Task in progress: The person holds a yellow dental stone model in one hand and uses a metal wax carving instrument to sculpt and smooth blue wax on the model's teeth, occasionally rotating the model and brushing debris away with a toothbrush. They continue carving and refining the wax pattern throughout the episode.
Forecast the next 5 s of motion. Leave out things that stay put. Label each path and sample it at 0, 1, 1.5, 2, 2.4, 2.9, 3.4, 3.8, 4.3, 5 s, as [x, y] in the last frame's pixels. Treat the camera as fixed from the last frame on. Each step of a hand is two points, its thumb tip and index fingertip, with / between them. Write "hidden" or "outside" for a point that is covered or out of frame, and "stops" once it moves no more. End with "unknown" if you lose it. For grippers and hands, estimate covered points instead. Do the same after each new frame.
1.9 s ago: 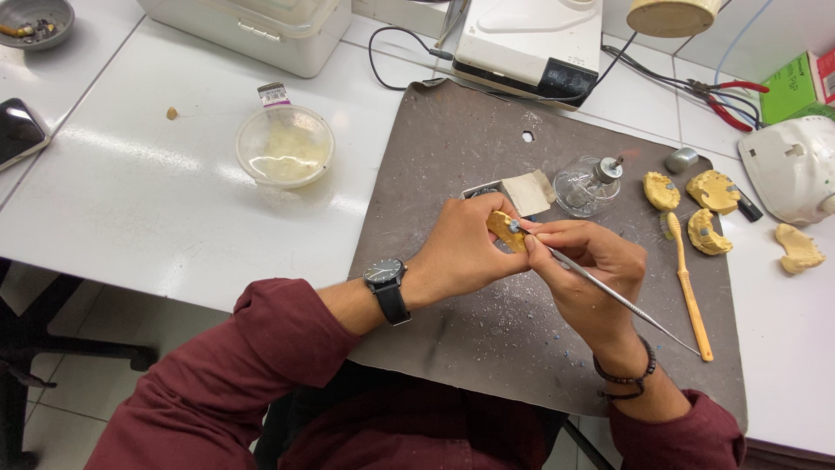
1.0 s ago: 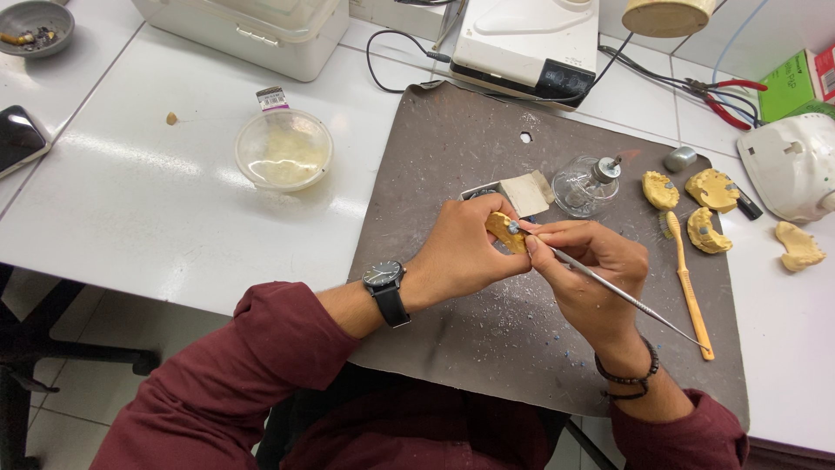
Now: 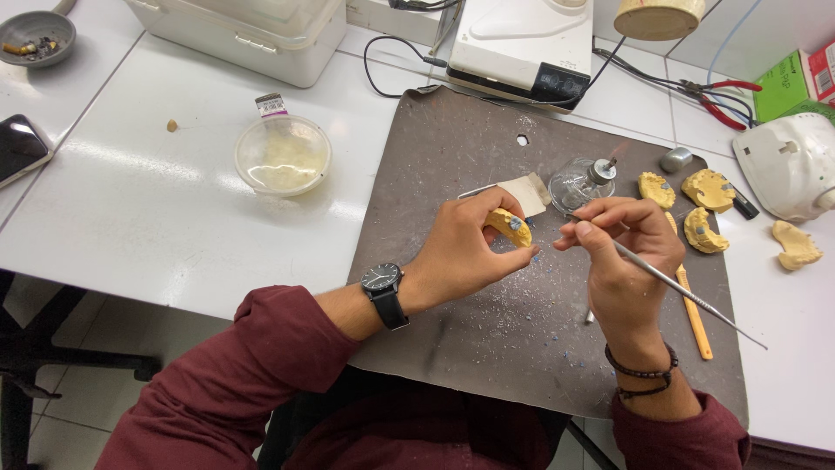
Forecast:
yellow dental arch model with blue wax: [510, 227] [533, 203] [526, 230] [522, 223] [525, 226] [538, 228] [537, 227] [535, 226] [534, 229] [530, 254]
metal wax carving instrument: [665, 279] [635, 261] [630, 286] [614, 310] [599, 326] [616, 318] [613, 317] [613, 315] [611, 316] [671, 313]
left hand: [537, 252]/[519, 219] [519, 215]/[530, 171] [530, 261]/[536, 201] [529, 253]/[522, 200] [533, 263]/[535, 207] [529, 259]/[543, 211] [528, 258]/[539, 213] [527, 258]/[538, 212] [528, 258]/[538, 214] [536, 285]/[534, 243]
right hand: [586, 222]/[593, 219] [587, 207]/[574, 202] [565, 224]/[576, 210] [528, 256]/[544, 246] [530, 258]/[545, 254] [533, 259]/[546, 254] [531, 257]/[542, 252] [531, 257]/[544, 249] [530, 256]/[543, 252] [623, 239]/[641, 246]

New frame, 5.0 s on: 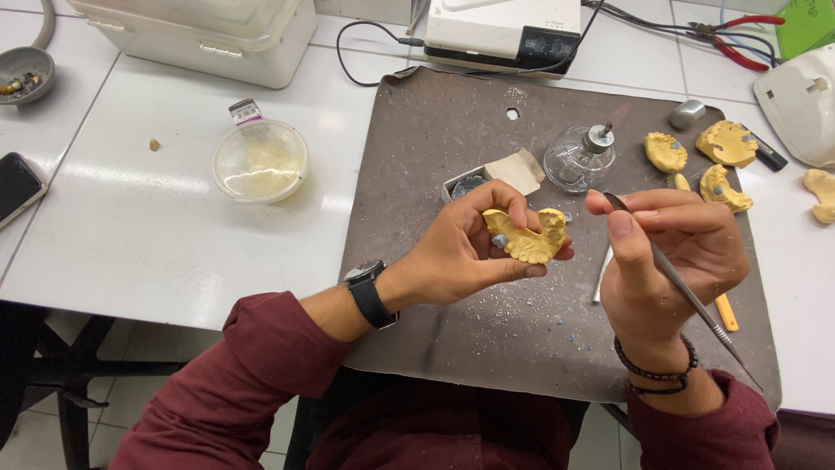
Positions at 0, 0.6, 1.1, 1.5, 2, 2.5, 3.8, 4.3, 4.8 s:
yellow dental arch model with blue wax: [526, 238] [522, 246] [521, 241] [511, 223] [508, 253] [507, 264] [505, 263] [511, 252] [516, 249]
metal wax carving instrument: [682, 289] [634, 306] [634, 306] [634, 300] [661, 281] [663, 294] [660, 294] [673, 275] [652, 277]
left hand: [535, 270]/[529, 226] [516, 273]/[535, 218] [501, 261]/[540, 210] [484, 254]/[544, 175] [526, 304]/[540, 254] [517, 314]/[547, 265] [516, 311]/[553, 259] [535, 299]/[529, 246] [543, 290]/[527, 239]
right hand: [624, 213]/[646, 219] [570, 234]/[596, 232] [574, 227]/[598, 231] [563, 225]/[582, 220] [554, 242]/[570, 243] [544, 257]/[562, 259] [542, 260]/[558, 260] [572, 220]/[584, 220] [551, 231]/[569, 231]

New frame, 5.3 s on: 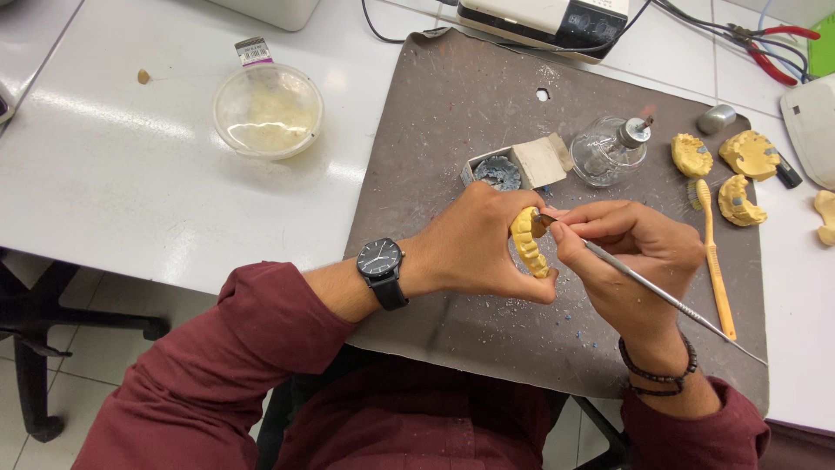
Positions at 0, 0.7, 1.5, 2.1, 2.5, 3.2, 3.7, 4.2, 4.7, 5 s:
metal wax carving instrument: [652, 287] [645, 291] [640, 294] [637, 298] [641, 296] [657, 294] [651, 299] stops
left hand: [553, 282]/[538, 232] [554, 281]/[542, 233] [555, 279]/[543, 226] [553, 281]/[543, 226] [553, 280]/[543, 227] [548, 277]/[565, 211] stops

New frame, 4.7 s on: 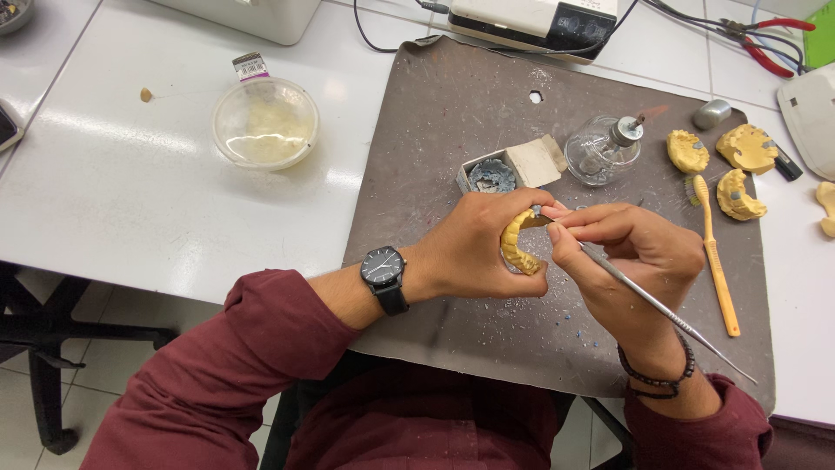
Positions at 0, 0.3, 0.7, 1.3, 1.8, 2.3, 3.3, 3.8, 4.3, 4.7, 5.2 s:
metal wax carving instrument: [647, 298] [650, 296] [650, 295] [645, 298] [722, 284] [694, 290] [648, 301] [649, 298] [651, 297] [682, 266] [659, 272]
left hand: [546, 278]/[563, 210] [545, 277]/[562, 209] [544, 277]/[560, 207] [544, 278]/[560, 208] [556, 293]/[551, 236] [549, 269]/[576, 191] [536, 275]/[569, 214] [536, 276]/[565, 217] [533, 281]/[562, 218] [538, 276]/[534, 249] [549, 282]/[521, 238]
right hand: [555, 226]/[569, 230] [557, 225]/[572, 231] [555, 225]/[569, 233] [553, 225]/[567, 227] [635, 204]/[645, 197] [622, 213]/[618, 204] [559, 238]/[576, 242] [559, 238]/[579, 243] [559, 239]/[574, 244] [602, 207]/[610, 206] [565, 227]/[577, 225]

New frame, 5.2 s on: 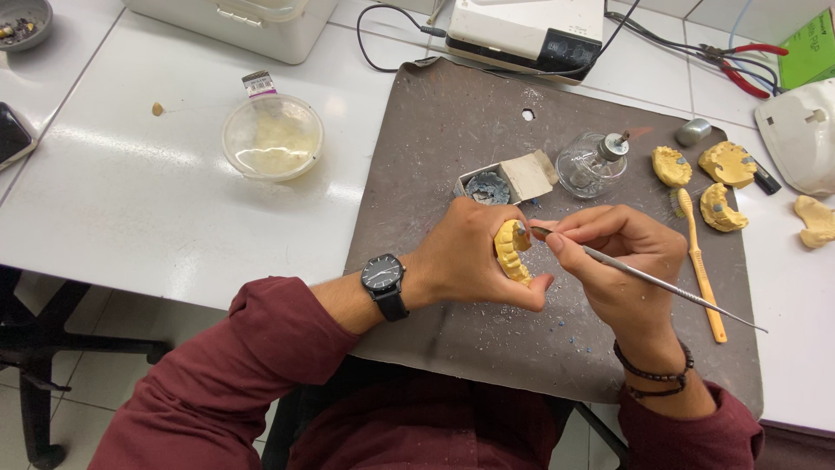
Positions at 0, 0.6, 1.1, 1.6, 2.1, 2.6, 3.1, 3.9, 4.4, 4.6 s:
yellow dental arch model with blue wax: [511, 249] [508, 253] [508, 252] [508, 253] [507, 252] [506, 252] [506, 253] [505, 248] [510, 225] [510, 224]
metal wax carving instrument: [647, 278] [639, 281] [639, 281] [640, 281] [640, 280] [640, 280] [637, 283] [703, 274] [721, 272] [689, 271]
left hand: [543, 289]/[516, 247] [538, 290]/[517, 249] [537, 288]/[517, 249] [536, 290]/[521, 246] [537, 290]/[522, 247] [535, 290]/[522, 247] [535, 291]/[523, 247] [536, 292]/[524, 261] [554, 269]/[556, 197] [553, 266]/[562, 191]
right hand: [557, 236]/[569, 234] [545, 241]/[556, 240] [546, 240]/[559, 239] [546, 241]/[559, 241] [546, 237]/[558, 238] [544, 240]/[556, 240] [545, 238]/[557, 238] [624, 214]/[630, 212] [677, 215]/[614, 211] [662, 208]/[617, 217]

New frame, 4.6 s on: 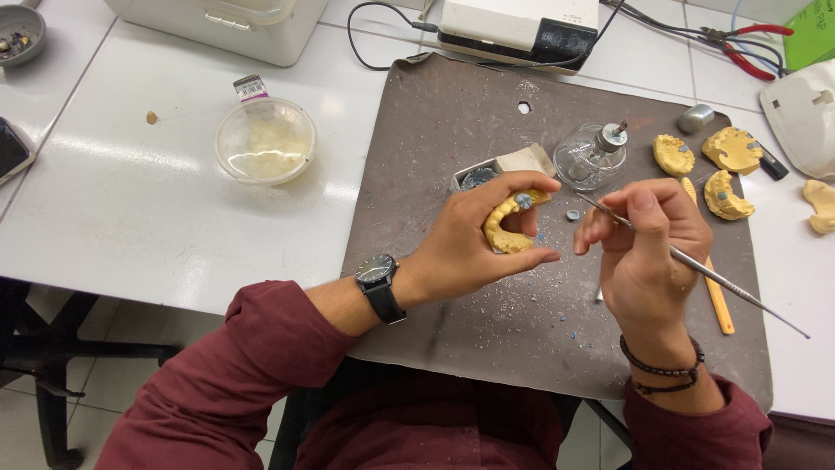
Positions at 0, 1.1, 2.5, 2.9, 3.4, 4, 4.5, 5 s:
yellow dental arch model with blue wax: [508, 221] [509, 220] [501, 234] [512, 245] [500, 225] [491, 211] [484, 199] [482, 177]
metal wax carving instrument: [691, 264] [690, 273] [690, 273] [690, 273] [683, 284] [704, 229] hidden [765, 218]
yellow toothbrush: [708, 265] [708, 265] [599, 254] [692, 254] [702, 270] stops
left hand: [553, 262]/[559, 186] [543, 273]/[560, 197] [524, 274]/[551, 216] [536, 293]/[570, 228] [527, 273]/[552, 199] [510, 224]/[529, 176] [509, 218]/[518, 164] [517, 210]/[514, 150]
right hand: [663, 199]/[618, 210] [685, 242]/[680, 214] [589, 250]/[589, 229] [694, 244]/[714, 223] [651, 271]/[651, 254] [666, 198]/[644, 195] outside/[793, 145] [608, 123]/[544, 126]

